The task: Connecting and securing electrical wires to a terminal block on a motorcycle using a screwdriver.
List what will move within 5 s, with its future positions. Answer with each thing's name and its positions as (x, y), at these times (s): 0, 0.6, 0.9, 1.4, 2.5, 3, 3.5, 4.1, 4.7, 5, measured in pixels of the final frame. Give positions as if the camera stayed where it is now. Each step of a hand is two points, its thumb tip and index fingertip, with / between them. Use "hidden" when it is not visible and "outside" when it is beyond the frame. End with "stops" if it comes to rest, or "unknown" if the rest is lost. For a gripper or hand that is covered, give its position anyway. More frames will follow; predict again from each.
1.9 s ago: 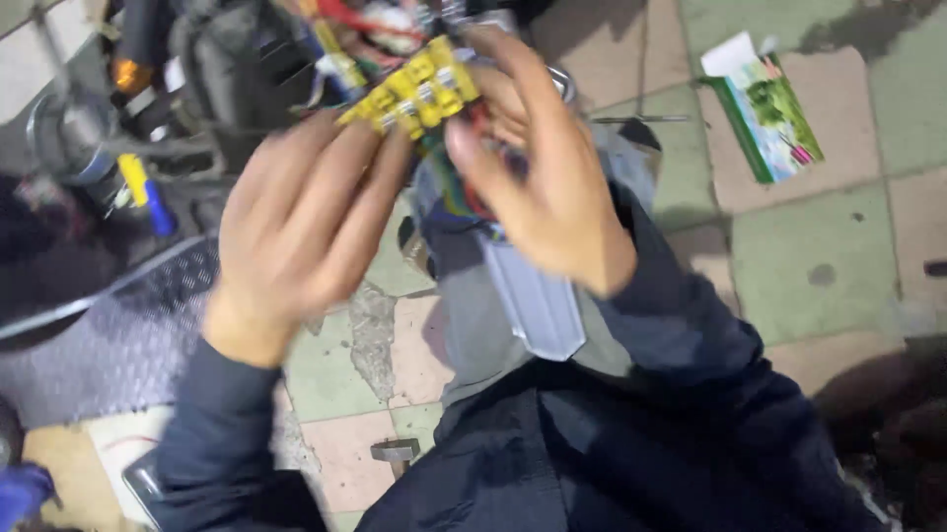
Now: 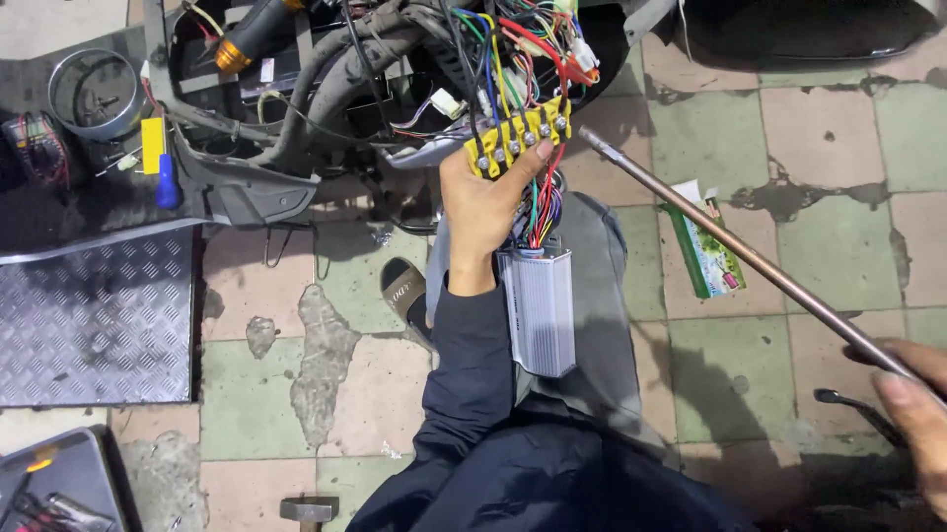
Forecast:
yellow terminal block with wires: (518, 139) (514, 137) (517, 133) (513, 129) (512, 127) (519, 128) (522, 134) (527, 121) (525, 117) (517, 120)
metal T-handle socket wrench: (784, 281) (780, 275) (782, 267) (771, 259) (754, 284) (747, 295) (748, 302) (769, 270) (761, 279) (758, 269)
left hand: (542, 150)/(535, 145) (544, 151)/(533, 142) (544, 150)/(535, 145) (540, 145)/(534, 132) (538, 145)/(530, 134) (505, 149)/(539, 85) (508, 150)/(560, 83) (521, 153)/(565, 71) (520, 148)/(571, 58) (514, 150)/(556, 64)
right hand: (886, 384)/(861, 357) (861, 366)/(853, 334) (858, 355)/(856, 326) (842, 347)/(847, 308) (829, 368)/(798, 298) (821, 370)/(807, 306) (843, 371)/(816, 307) (870, 383)/(789, 357) outside outside

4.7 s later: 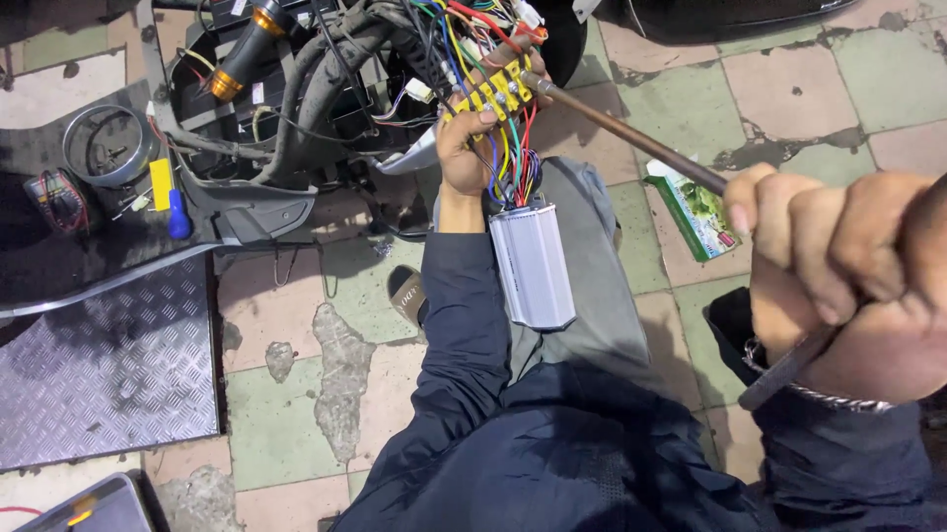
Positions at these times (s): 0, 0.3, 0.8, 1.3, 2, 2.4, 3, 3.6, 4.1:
metal T-handle socket wrench: (710, 180) (707, 174) (709, 211) (685, 207) (679, 202) (678, 221) (677, 211) (689, 226) (684, 224)
left hand: (491, 120)/(522, 38) (486, 123)/(511, 45) (478, 122)/(484, 79) (480, 124)/(503, 62) (482, 125)/(512, 51) (485, 126)/(504, 71) (492, 121)/(492, 90) (459, 95)/(507, 54) (461, 101)/(508, 55)
right hand: (926, 185)/(873, 281) (905, 209)/(900, 263) (810, 313)/(866, 378) (837, 263)/(854, 352) (867, 321)/(855, 318) (779, 334)/(744, 239) (755, 219)/(778, 284) (755, 281)/(764, 260) (746, 276)/(755, 253)

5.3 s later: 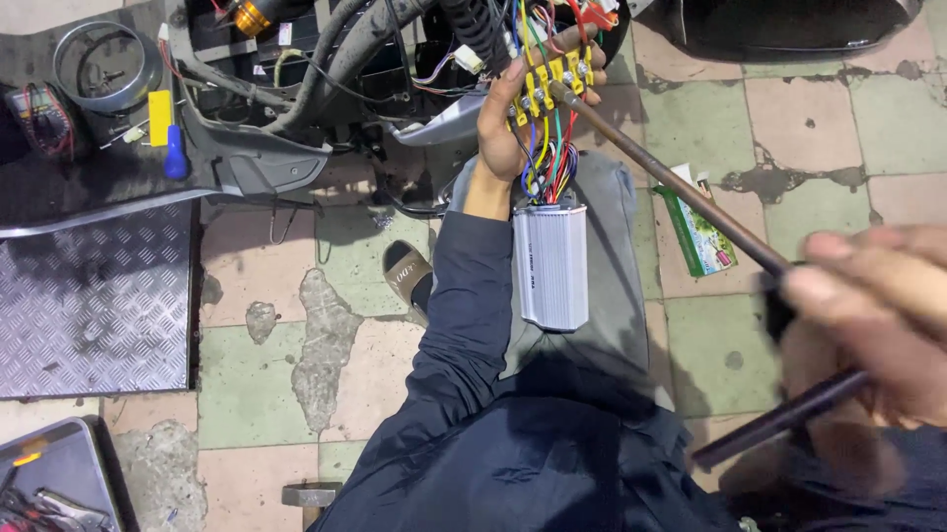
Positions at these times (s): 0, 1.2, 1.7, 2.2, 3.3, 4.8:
metal T-handle socket wrench: (732, 229) (728, 231) (730, 240) (711, 253) (721, 202) (722, 229)
left hand: (517, 69)/(576, 32) (531, 93)/(579, 38) (505, 70)/(578, 43) (502, 68)/(579, 39) (509, 65)/(585, 38) (517, 75)/(574, 35)
right hand: (833, 425)/(835, 308) (784, 315)/(813, 419) (820, 401)/(822, 409) (788, 391)/(783, 407) (776, 347)/(845, 390) (906, 325)/(920, 236)

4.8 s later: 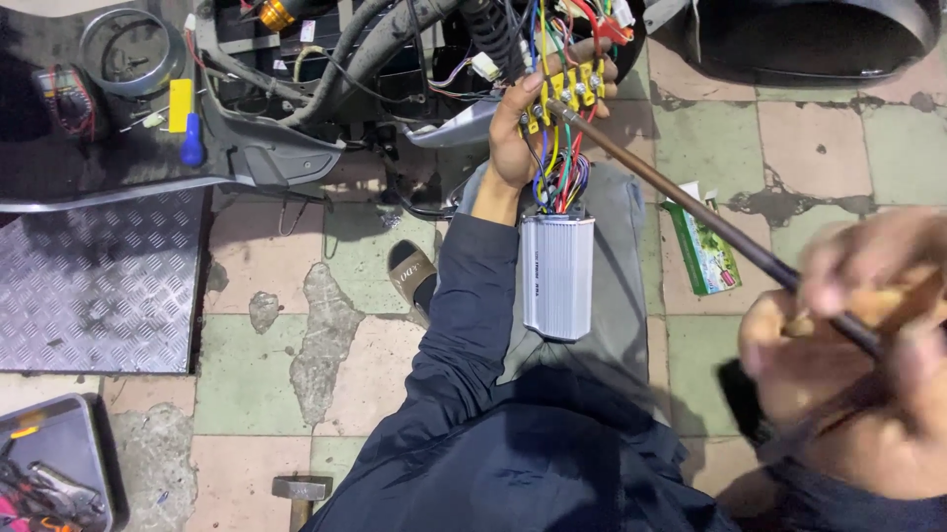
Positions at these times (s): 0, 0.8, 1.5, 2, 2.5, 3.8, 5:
yellow terminal block with wires: (565, 95) (562, 92) (560, 88) (563, 95) (567, 89) (541, 84) (551, 85)
metal T-handle socket wrench: (732, 238) (711, 259) (733, 285) (699, 284) (709, 280) (626, 300) (709, 237)
left hand: (534, 79)/(592, 42) (533, 80)/(596, 41) (507, 66)/(592, 39) (509, 69)/(600, 42) (515, 63)/(591, 38) (491, 43)/(570, 34) (497, 46)/(589, 31)
right hand: (916, 341)/(932, 252) (743, 312)/(799, 252) (785, 381)/(801, 357) (754, 345)/(765, 327) (752, 321)/(748, 280) (626, 446)/(638, 355) (682, 399)/(737, 108)

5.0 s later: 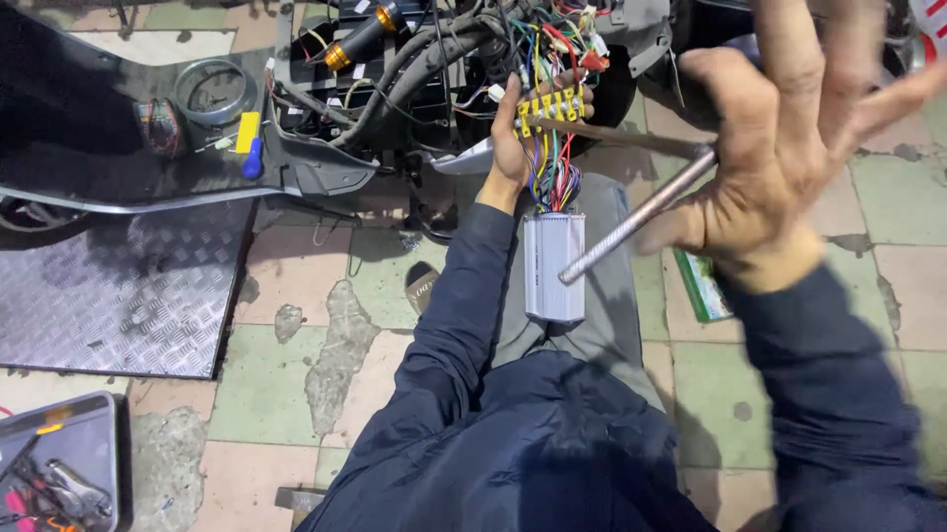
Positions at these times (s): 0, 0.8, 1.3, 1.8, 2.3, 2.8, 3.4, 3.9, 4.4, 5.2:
metal T-handle socket wrench: (644, 140) (648, 150) (634, 163) (641, 146) (656, 165) (665, 170) (646, 214) (677, 207) (649, 207) (635, 236)
left hand: (510, 79)/(577, 72) (505, 78)/(573, 70) (507, 81)/(576, 72) (508, 82)/(575, 70) (511, 81)/(578, 72) (513, 81)/(574, 72) (528, 103)/(575, 74) (538, 148)/(528, 117) stops
right hand: (629, 246)/(660, 70) (712, 179)/(918, 91) (662, 253)/(642, 166) (769, 96)/(761, 38) (703, 350)/(741, 80) (695, 186)/(734, 174) (700, 267)/(697, 247) (722, 250)/(725, 237) (700, 241)/(708, 230) (686, 275)/(690, 242)

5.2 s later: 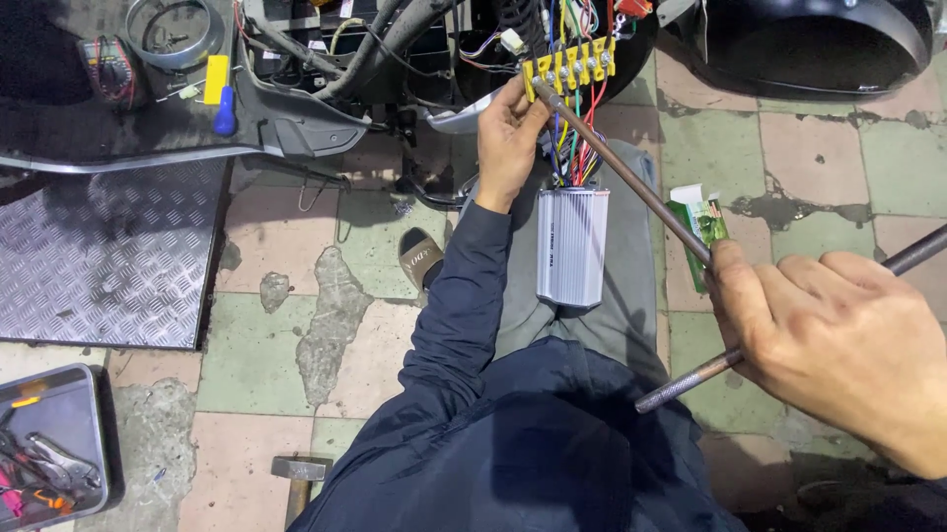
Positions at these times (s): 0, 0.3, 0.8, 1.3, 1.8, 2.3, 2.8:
metal T-handle socket wrench: (673, 225) (682, 212) (679, 163) (642, 154) (656, 171) (682, 134) (683, 178)
left hand: (546, 107)/(539, 71) (548, 106)/(541, 68) (551, 99)/(542, 66) (549, 101)/(542, 68) (549, 97)/(544, 67) (534, 75)/(549, 51) (559, 73)/(566, 49)
right hand: (730, 272)/(739, 235) (744, 249)/(742, 205) (773, 181)/(659, 155) (631, 164)/(656, 150) (640, 158)/(649, 148) (638, 122)/(713, 101) (664, 192)/(677, 206)

